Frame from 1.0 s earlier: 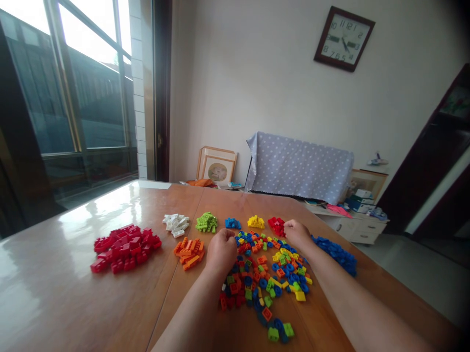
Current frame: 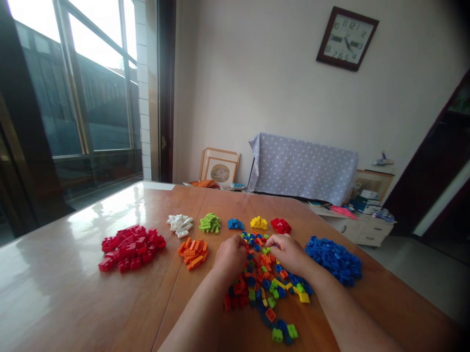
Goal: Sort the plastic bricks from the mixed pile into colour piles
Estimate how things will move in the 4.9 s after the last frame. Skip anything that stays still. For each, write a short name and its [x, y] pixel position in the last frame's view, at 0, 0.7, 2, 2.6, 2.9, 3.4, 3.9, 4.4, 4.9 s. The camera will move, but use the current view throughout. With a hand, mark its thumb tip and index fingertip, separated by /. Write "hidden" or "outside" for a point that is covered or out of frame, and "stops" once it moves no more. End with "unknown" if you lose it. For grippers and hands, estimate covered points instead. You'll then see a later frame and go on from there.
small orange plastic brick: hidden hidden hidden hidden [218, 232] [204, 245] hidden hidden hidden
left hand: [242, 249]/[246, 247] [242, 250]/[246, 248] [251, 251]/[252, 247] [242, 251]/[244, 251] [215, 236]/[213, 235] [195, 240]/[190, 241] [180, 224]/[176, 222] [238, 250]/[241, 247] [244, 268]/[250, 261]
right hand: [273, 248]/[267, 249] [265, 245]/[261, 247] [261, 252]/[260, 255] [258, 255]/[256, 250] [264, 251]/[259, 246] [267, 249]/[263, 245] [273, 241]/[269, 239] [280, 253]/[280, 255] [270, 269]/[264, 265]

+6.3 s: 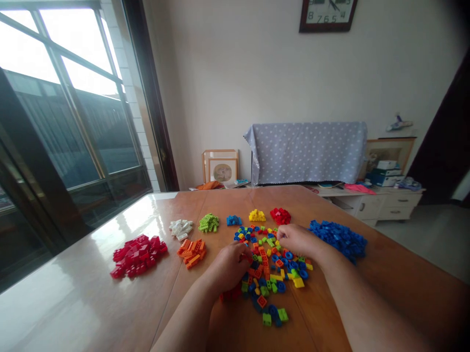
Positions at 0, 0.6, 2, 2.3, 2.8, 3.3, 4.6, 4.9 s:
left hand: [245, 262]/[251, 260] [248, 261]/[252, 257] [247, 262]/[252, 261] [248, 260]/[251, 261] [249, 258]/[251, 258] [249, 257]/[250, 259] [244, 255]/[246, 257] [241, 254]/[244, 254]
right hand: [283, 242]/[282, 243] [279, 238]/[273, 236] [280, 256]/[276, 250] [279, 244]/[278, 245] [307, 223]/[305, 223] [310, 231]/[310, 234] [282, 255]/[280, 254] [269, 259]/[265, 256]

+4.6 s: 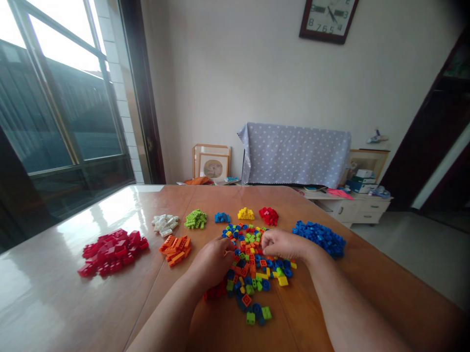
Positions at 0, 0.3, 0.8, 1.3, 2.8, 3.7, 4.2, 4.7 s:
small blue plastic brick: hidden hidden hidden hidden hidden hidden [280, 257] [315, 237]
left hand: [231, 253]/[233, 255] [228, 252]/[231, 252] [221, 252]/[225, 249] [224, 247]/[227, 248] [226, 239]/[228, 242] stops
right hand: [269, 254]/[266, 253] [256, 258]/[252, 255] [262, 259]/[267, 260] [259, 256]/[266, 259] [297, 231]/[299, 239] [296, 247]/[293, 251] [281, 261]/[279, 260] [315, 238]/[314, 232]

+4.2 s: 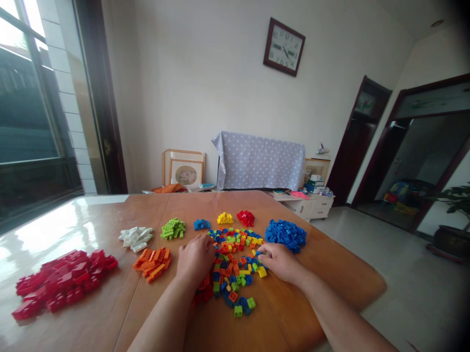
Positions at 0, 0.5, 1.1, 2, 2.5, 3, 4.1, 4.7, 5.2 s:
pile of mixed-colour plastic bricks: [233, 263] [233, 263] [233, 263] [233, 263] [230, 258] [223, 271] [233, 271] [236, 273] [239, 273]
small blue plastic brick: [259, 254] [285, 233] hidden hidden hidden hidden hidden hidden hidden
left hand: [210, 244]/[212, 248] [210, 246]/[212, 249] [210, 244]/[212, 247] [216, 251]/[221, 249] [211, 235]/[212, 244] [198, 223]/[205, 232] [186, 229]/[197, 232] [187, 229]/[197, 231] [211, 231]/[218, 243]
right hand: [260, 257]/[259, 257] [286, 233]/[284, 229] [271, 248]/[271, 254] [249, 257]/[247, 254] [212, 298]/[205, 277] [233, 257]/[226, 251] [215, 248]/[211, 246] [205, 245]/[204, 243] [225, 228]/[220, 229]

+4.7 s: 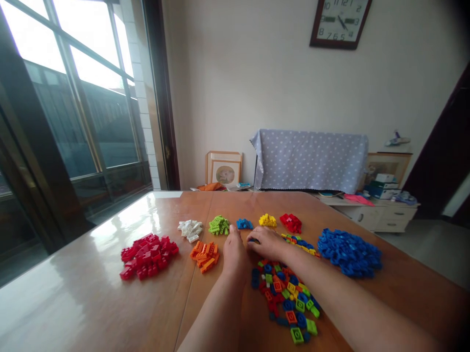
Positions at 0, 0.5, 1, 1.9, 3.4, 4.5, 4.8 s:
left hand: [234, 226]/[242, 229] [258, 232]/[265, 245] [268, 238]/[271, 246] [267, 234]/[269, 248] [265, 232]/[267, 244] [267, 231]/[272, 242] [267, 232]/[272, 241]
right hand: [250, 244]/[248, 243] [270, 230]/[264, 230] [276, 233]/[271, 234] [310, 219]/[300, 223] [327, 226]/[313, 232] [311, 230]/[304, 237] [312, 231]/[304, 237]

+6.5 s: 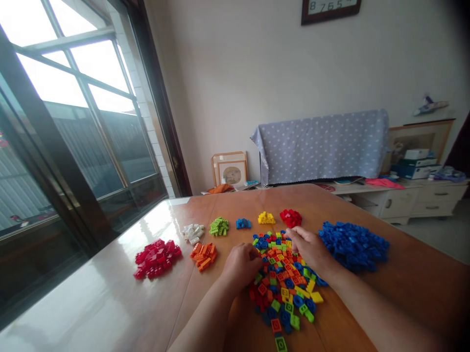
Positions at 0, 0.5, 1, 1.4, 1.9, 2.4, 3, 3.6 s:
left hand: [257, 262]/[258, 261] [255, 258]/[256, 260] [250, 248]/[247, 248] [226, 240]/[222, 233] [194, 259]/[192, 253] [181, 277]/[183, 266] [186, 273]/[185, 265] [223, 270]/[226, 264]
right hand: [289, 230]/[287, 241] [289, 231]/[288, 241] [290, 230]/[290, 242] [288, 234]/[294, 247] stops

